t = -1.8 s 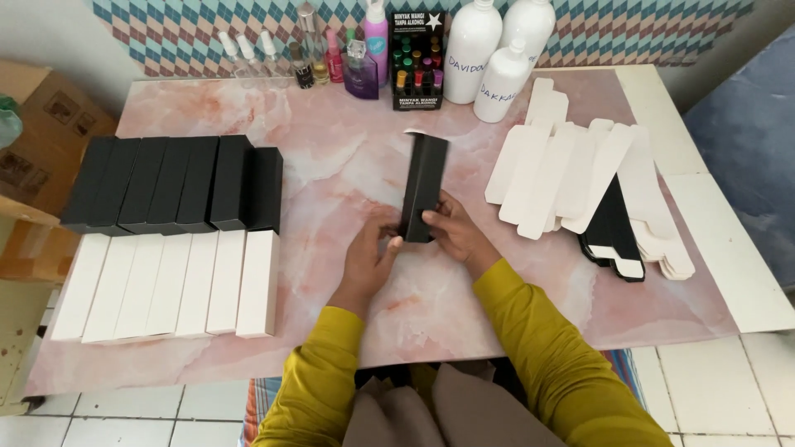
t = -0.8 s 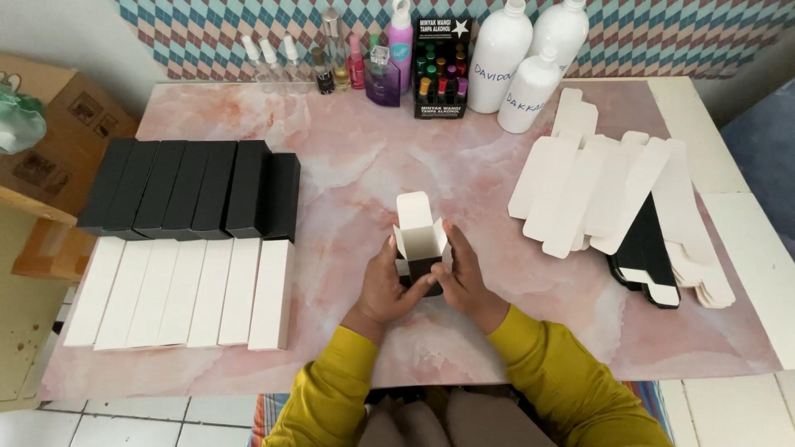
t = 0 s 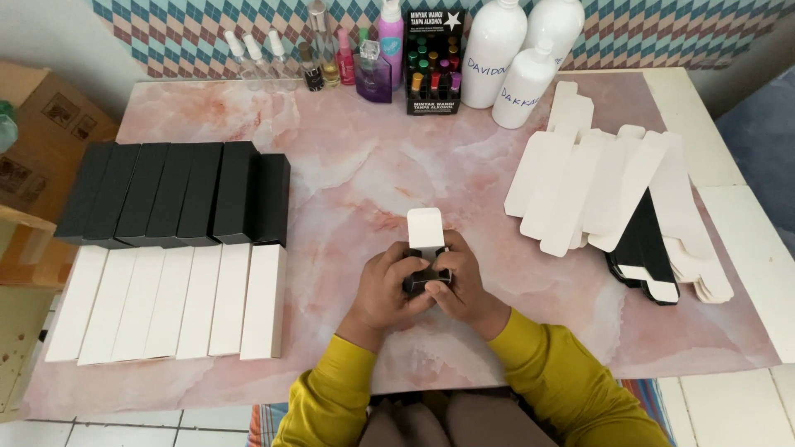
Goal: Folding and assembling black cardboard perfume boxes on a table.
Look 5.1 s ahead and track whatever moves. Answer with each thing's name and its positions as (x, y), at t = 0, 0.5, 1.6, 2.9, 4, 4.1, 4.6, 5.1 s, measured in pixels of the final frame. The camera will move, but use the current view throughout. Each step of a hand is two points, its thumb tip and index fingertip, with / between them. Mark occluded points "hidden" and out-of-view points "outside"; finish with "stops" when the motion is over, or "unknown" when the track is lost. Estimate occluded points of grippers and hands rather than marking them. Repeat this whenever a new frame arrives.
black cardboard perfume box: (425, 269) (422, 265) (419, 261) (406, 242) (426, 228) (420, 233) (413, 249) (418, 254)
left hand: (438, 288)/(426, 261) (439, 286)/(405, 244) (428, 286)/(419, 269) (425, 266)/(404, 206) (411, 249)/(402, 213) (414, 255)/(403, 218) (413, 271)/(402, 237) (403, 272)/(405, 234)
right hand: (434, 282)/(436, 270) (425, 283)/(433, 259) (421, 281)/(427, 270) (425, 220)/(431, 223) (419, 251)/(453, 201) (415, 256)/(455, 206) (411, 274)/(413, 240) (427, 275)/(427, 231)

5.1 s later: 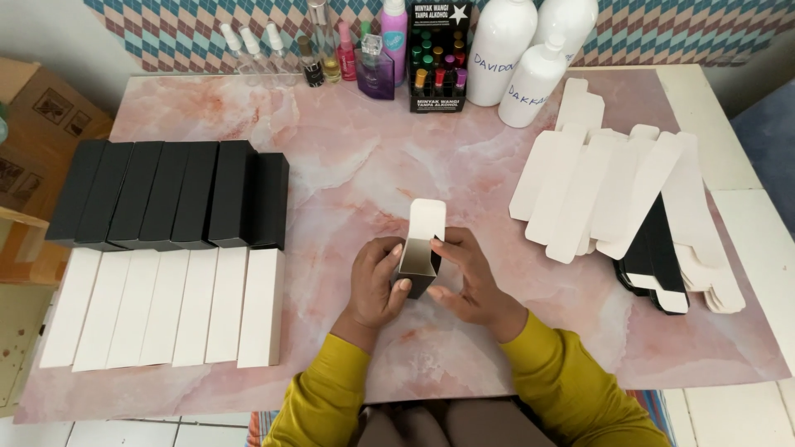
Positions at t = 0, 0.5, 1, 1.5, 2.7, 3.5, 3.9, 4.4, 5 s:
black cardboard perfume box: (420, 264) (425, 267) (434, 271) (427, 269) (418, 275) (420, 278) (424, 274) (421, 273) (435, 239)
left hand: (404, 283)/(406, 244) (401, 284)/(409, 243) (414, 293)/(423, 256) (413, 293)/(415, 258) (410, 307)/(421, 278) (414, 301)/(403, 277) (421, 300)/(417, 280) (417, 300)/(423, 288) (443, 284)/(413, 215)
right hand: (430, 286)/(430, 241) (449, 279)/(460, 258) (461, 268)/(453, 267) (451, 286)/(434, 249) (440, 302)/(428, 277) (434, 298)/(444, 280) (446, 289)/(440, 280) (434, 296)/(429, 289) (432, 243)/(473, 196)

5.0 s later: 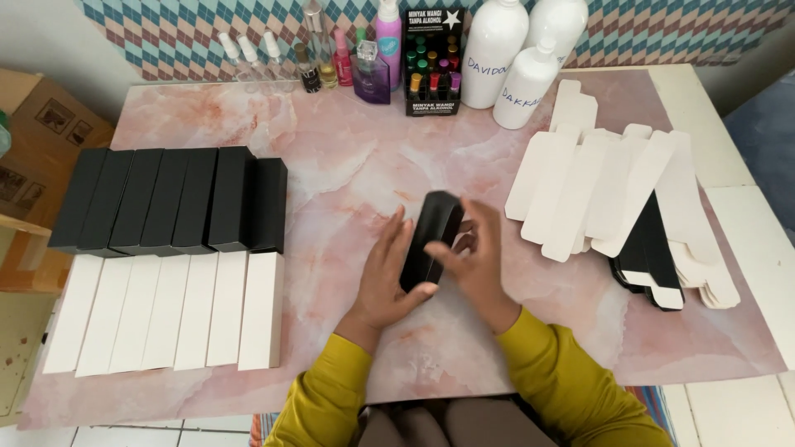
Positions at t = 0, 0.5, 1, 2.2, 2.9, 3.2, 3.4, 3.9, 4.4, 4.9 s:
black cardboard perfume box: (431, 241) (434, 244) (438, 247) (445, 244) (445, 246) (442, 244) (439, 241) (444, 247) stops
left hand: (439, 284)/(409, 217) (448, 302)/(424, 226) (449, 306)/(427, 232) (445, 299)/(434, 236) (441, 308)/(443, 239) (446, 303)/(438, 235) (445, 298)/(427, 233) (445, 305)/(430, 241) stops
right hand: (429, 245)/(468, 198) (429, 236)/(460, 183) (464, 202)/(467, 194) (454, 205)/(469, 183) (452, 204)/(462, 191) (461, 200)/(469, 186) (432, 244)/(453, 179) (452, 206)/(472, 184) (438, 223)/(460, 187) (451, 209)/(468, 190)

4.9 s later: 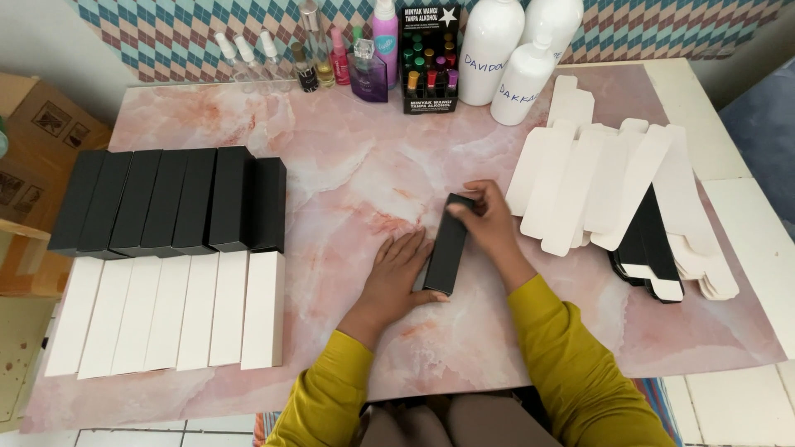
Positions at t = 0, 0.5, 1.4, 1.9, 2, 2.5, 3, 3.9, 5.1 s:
right hand: (451, 205)/(468, 185) (460, 197)/(467, 185) (427, 234)/(442, 189) (425, 248)/(439, 188) (425, 246)/(438, 189) (465, 199)/(463, 188) (429, 250)/(447, 181) (458, 200)/(463, 182) (445, 211)/(454, 195)

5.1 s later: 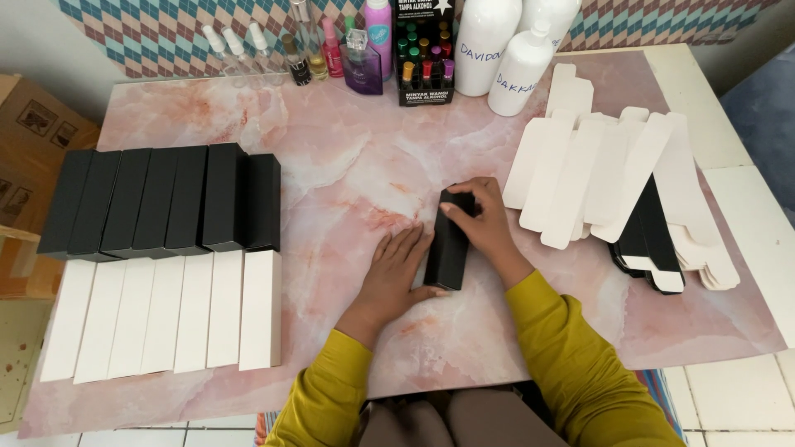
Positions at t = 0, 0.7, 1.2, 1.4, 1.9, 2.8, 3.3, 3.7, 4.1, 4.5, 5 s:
black cardboard perfume box: (450, 240) (447, 236) (455, 224) (456, 228) (453, 235) (454, 240) (455, 234) (462, 242) (450, 236) (449, 236) (437, 223)
left hand: (445, 294)/(432, 231) (446, 288)/(438, 229) (441, 269)/(437, 225) (442, 272)/(436, 225) (443, 285)/(439, 234) (445, 292)/(441, 237) (450, 293)/(445, 233) (464, 300)/(454, 237) (451, 289)/(456, 245) (450, 289)/(459, 248) (433, 269)/(438, 230)
right hand: (442, 205)/(451, 189) (448, 203)/(459, 176) (473, 180)/(487, 177) (474, 183)/(488, 181) (457, 195)/(465, 178) (454, 195)/(456, 184) (477, 180)/(471, 172) (467, 189)/(464, 181) (467, 193)/(462, 185) (466, 193)/(454, 181) (454, 201)/(455, 180)

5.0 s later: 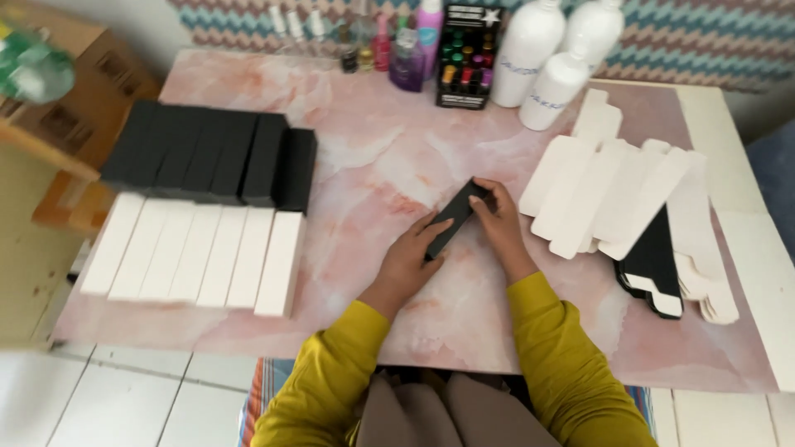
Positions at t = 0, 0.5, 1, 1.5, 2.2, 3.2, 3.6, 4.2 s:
black cardboard perfume box: (452, 219) (442, 212) (334, 174) (304, 156) (296, 158) (278, 160) stops
left hand: (443, 256)/(453, 220) (437, 251)/(444, 219) (352, 227)/(337, 177) (327, 205)/(307, 148) (304, 186)/(295, 149) (436, 270)/(426, 222) (454, 297)/(458, 258) (560, 200)/(550, 163)
right hand: (472, 197)/(476, 178) (459, 184)/(461, 169) (331, 125)/(325, 118) (292, 107)/(289, 101) (283, 111)/(281, 108) (431, 262)/(424, 231) (460, 293)/(455, 269) (574, 174)/(582, 166)

